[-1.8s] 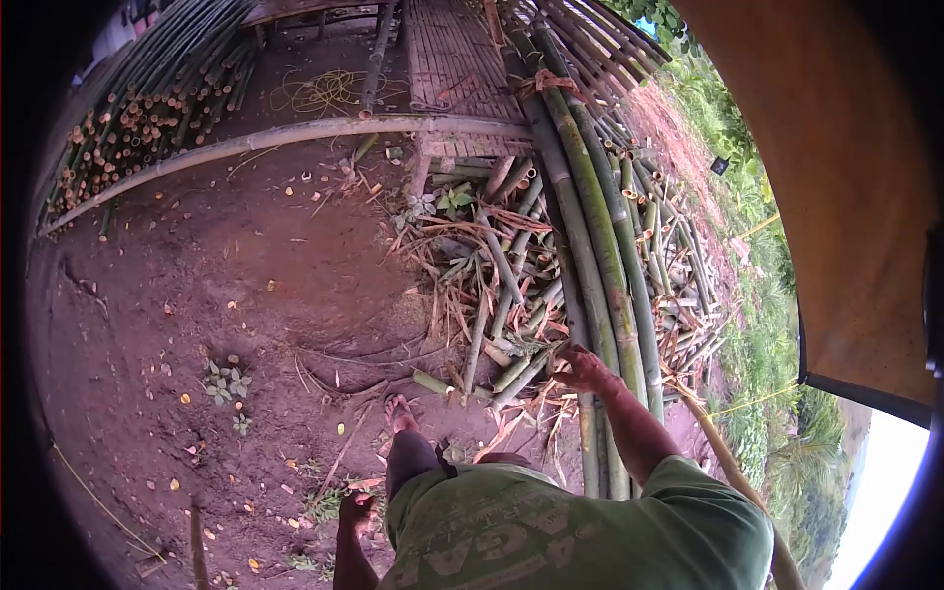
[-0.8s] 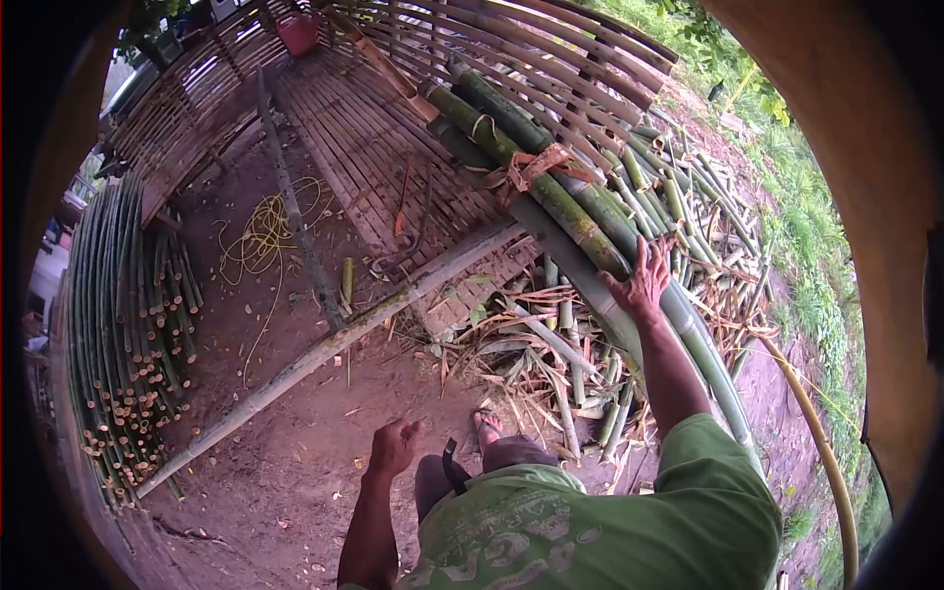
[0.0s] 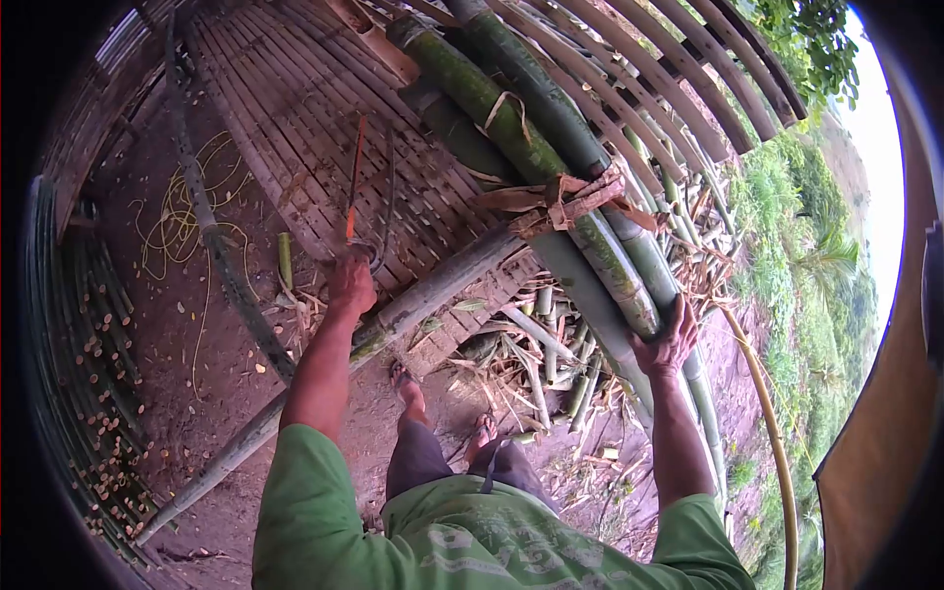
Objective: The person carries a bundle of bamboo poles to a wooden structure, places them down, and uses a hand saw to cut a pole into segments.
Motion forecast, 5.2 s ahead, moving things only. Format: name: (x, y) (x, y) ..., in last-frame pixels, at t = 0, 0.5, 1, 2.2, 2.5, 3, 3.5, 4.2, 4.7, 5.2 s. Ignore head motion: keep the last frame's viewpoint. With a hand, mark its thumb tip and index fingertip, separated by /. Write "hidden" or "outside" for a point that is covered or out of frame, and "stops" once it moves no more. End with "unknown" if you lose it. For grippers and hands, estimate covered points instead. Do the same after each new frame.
bow saw with orange blade: (370, 192) (392, 276) (527, 365) (471, 417) (417, 424) (422, 425) (489, 435) (499, 481) (487, 516) (535, 528)
brown bark binding strip: (566, 204) (566, 204) (566, 204) (566, 204) (566, 204) (616, 247) (667, 456) (671, 565) hidden hidden
left hand: (363, 288)/(359, 260) (393, 383)/(396, 384) (540, 434)/(550, 446) (465, 480)/(472, 496) (404, 485)/(411, 501) (380, 480)/(381, 495) (449, 474)/(440, 487) (473, 507)/(456, 507) (473, 546)/(455, 545) (528, 560)/(515, 562)
right hand: (631, 332)/(683, 295) (635, 341)/(686, 298) (645, 341)/(690, 303) (648, 326)/(687, 278) (643, 280)/(696, 230) (636, 261)/(641, 266) (745, 499)/(746, 503) (698, 554)/(699, 554) (583, 569)/(589, 559) outside

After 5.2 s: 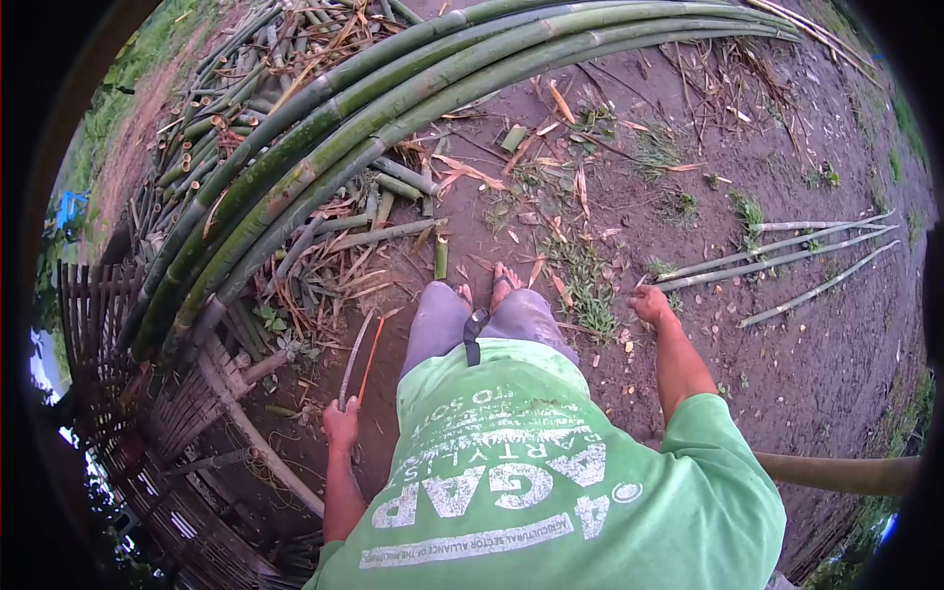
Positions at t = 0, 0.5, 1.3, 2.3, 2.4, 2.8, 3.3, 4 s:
bow saw with orange blade: (363, 355) (365, 315) hidden (738, 27) (745, 26) (771, 7) (794, 10) (783, 20)
left hand: (353, 398)/(351, 411) (363, 358)/(359, 370) (429, 190)/(411, 196) (726, 24)/(723, 18) (735, 24)/(732, 18) (761, 4)/(759, 0) (785, 10)/(785, 7) (778, 19)/(777, 19)
right hand: (626, 304)/(633, 294) (645, 323)/(651, 318) (659, 230)/(661, 232) (799, 135)/(799, 141) (791, 127)/(791, 133) (793, 120)/(790, 126) (805, 91)/(804, 97) (819, 111)/(818, 112)

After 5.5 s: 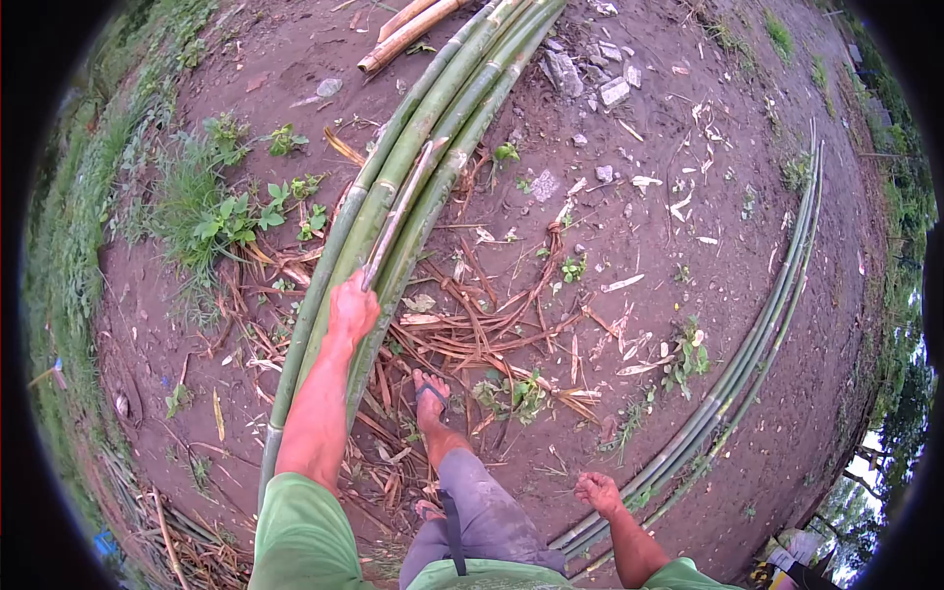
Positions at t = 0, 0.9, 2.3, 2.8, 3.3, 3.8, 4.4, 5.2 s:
bow saw with orange blade: (400, 211) outside outside hidden hidden hidden outside outside
long mossy green bamboo pole: (336, 288) (336, 288) (336, 288) (336, 288) (336, 288) (336, 288) (336, 288) outside
left hand: (367, 290)/(367, 287) outside outside outside outside outside outside outside
right hand: (580, 481)/(579, 478) (516, 475)/(522, 470) outside outside outside outside outside outside

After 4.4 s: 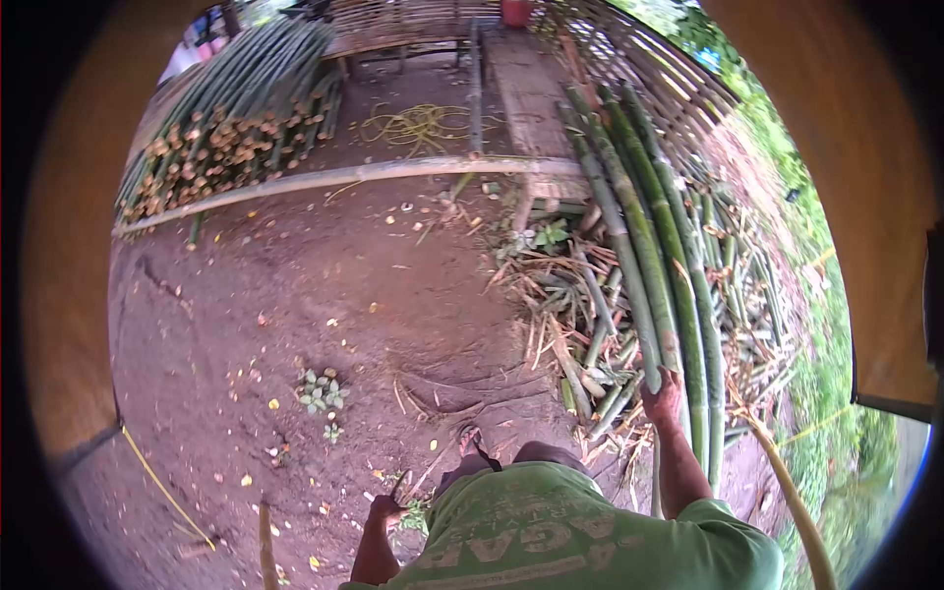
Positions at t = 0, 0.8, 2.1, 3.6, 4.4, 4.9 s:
bow saw with orange blade: (403, 487) (409, 364) (400, 281) (389, 103) (478, 118) (469, 113)
long mossy green bamboo pole: (665, 336) (664, 308) (562, 203) (547, 215) (519, 202) (515, 167)
left hand: (410, 513)/(397, 512) (398, 386)/(382, 384) (390, 294)/(372, 297) (353, 99)/(345, 91) (460, 128)/(456, 127) (454, 127)/(447, 121)
right hand: (647, 389)/(662, 368) (649, 344)/(680, 326) (571, 265)/(594, 262) (567, 297)/(593, 294) (539, 300)/(560, 312) (520, 250)/(540, 261)

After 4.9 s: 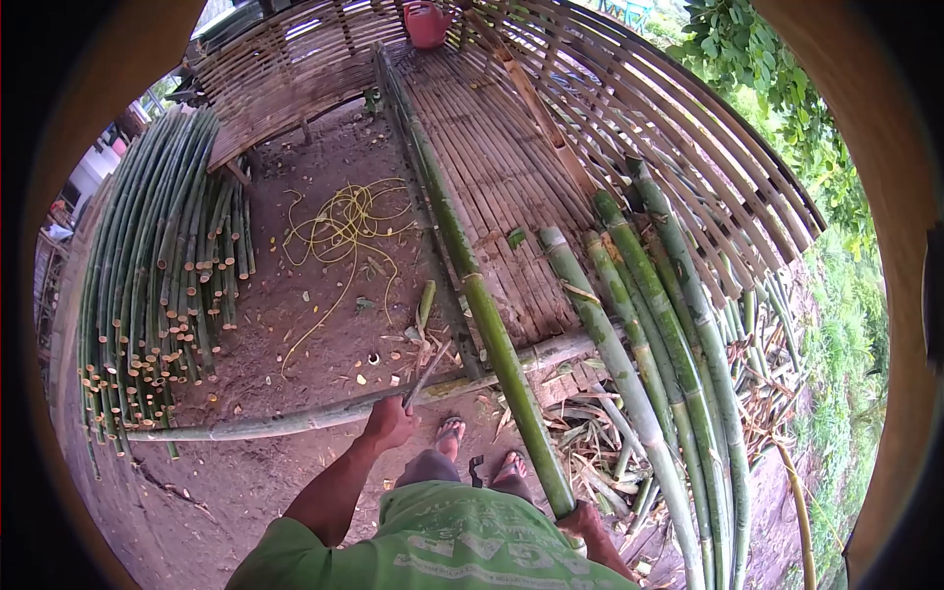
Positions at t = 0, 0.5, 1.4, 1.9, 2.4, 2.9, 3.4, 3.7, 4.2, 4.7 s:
bow saw with orange blade: (428, 373) (426, 303) (446, 357) (430, 354) (445, 390) (461, 379) (466, 451) (475, 465) (490, 489) (521, 481)
long mossy green bamboo pole: (512, 383) (495, 372) (498, 387) (497, 398) (501, 412) (509, 418) (504, 467) (503, 475) (509, 485) (503, 478)
left hand: (418, 419)/(404, 415) (386, 378)/(366, 378) (388, 412)/(390, 400) (375, 408)/(372, 400) (385, 424)/(373, 421) (392, 407)/(383, 406) (391, 467)/(381, 464) (402, 490)/(393, 488) (423, 521)/(418, 522) (459, 504)/(454, 506)
right hand: (553, 526)/(572, 510) (510, 474)/(523, 465) (512, 489)/(527, 478) (510, 484)/(524, 475) (511, 481)/(525, 472) (515, 481)/(527, 471) (514, 538)/(528, 523) (513, 542)/(525, 528) (503, 523)/(526, 504) (506, 494)/(515, 486)

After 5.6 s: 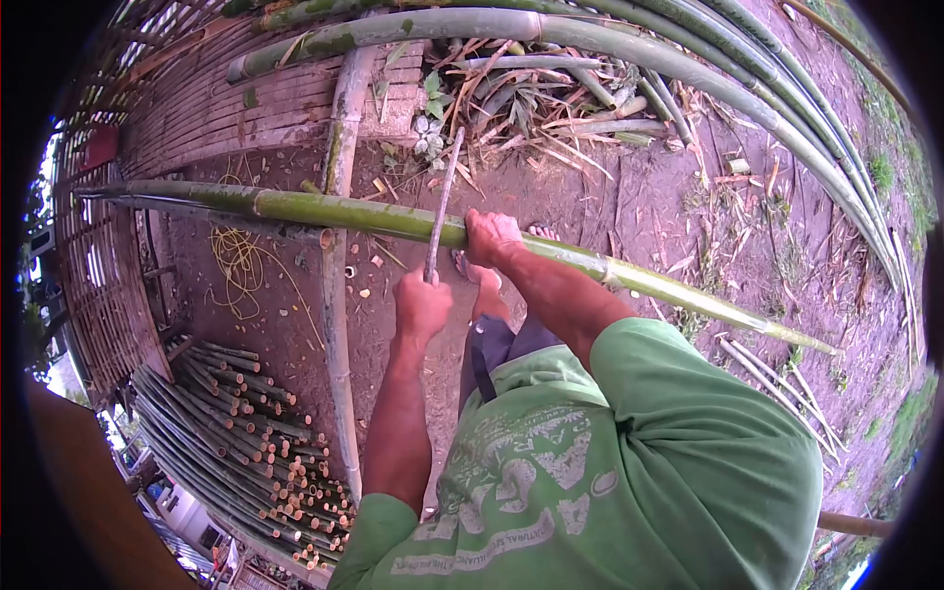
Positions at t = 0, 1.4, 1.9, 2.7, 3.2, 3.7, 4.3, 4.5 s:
bow saw with orange blade: (444, 204) (455, 200) (458, 199) (460, 260) (460, 258) (466, 265) (465, 296) (468, 251)
long mossy green bamboo pole: (454, 233) (463, 219) (462, 210) (462, 211) (468, 222) (471, 244) (471, 253) (472, 252)
left hand: (435, 298)/(432, 304) (447, 284)/(444, 285) (445, 290)/(442, 291) (454, 350)/(450, 341) (456, 340)/(451, 327) (471, 355)/(459, 344) (461, 391)/(454, 381) (465, 333)/(462, 325)
right hand: (478, 243)/(479, 227) (488, 229)/(487, 214) (484, 235)/(485, 211) (494, 229)/(497, 209) (493, 240)/(493, 219) (500, 270)/(493, 246) (499, 280)/(496, 256) (498, 273)/(496, 251)

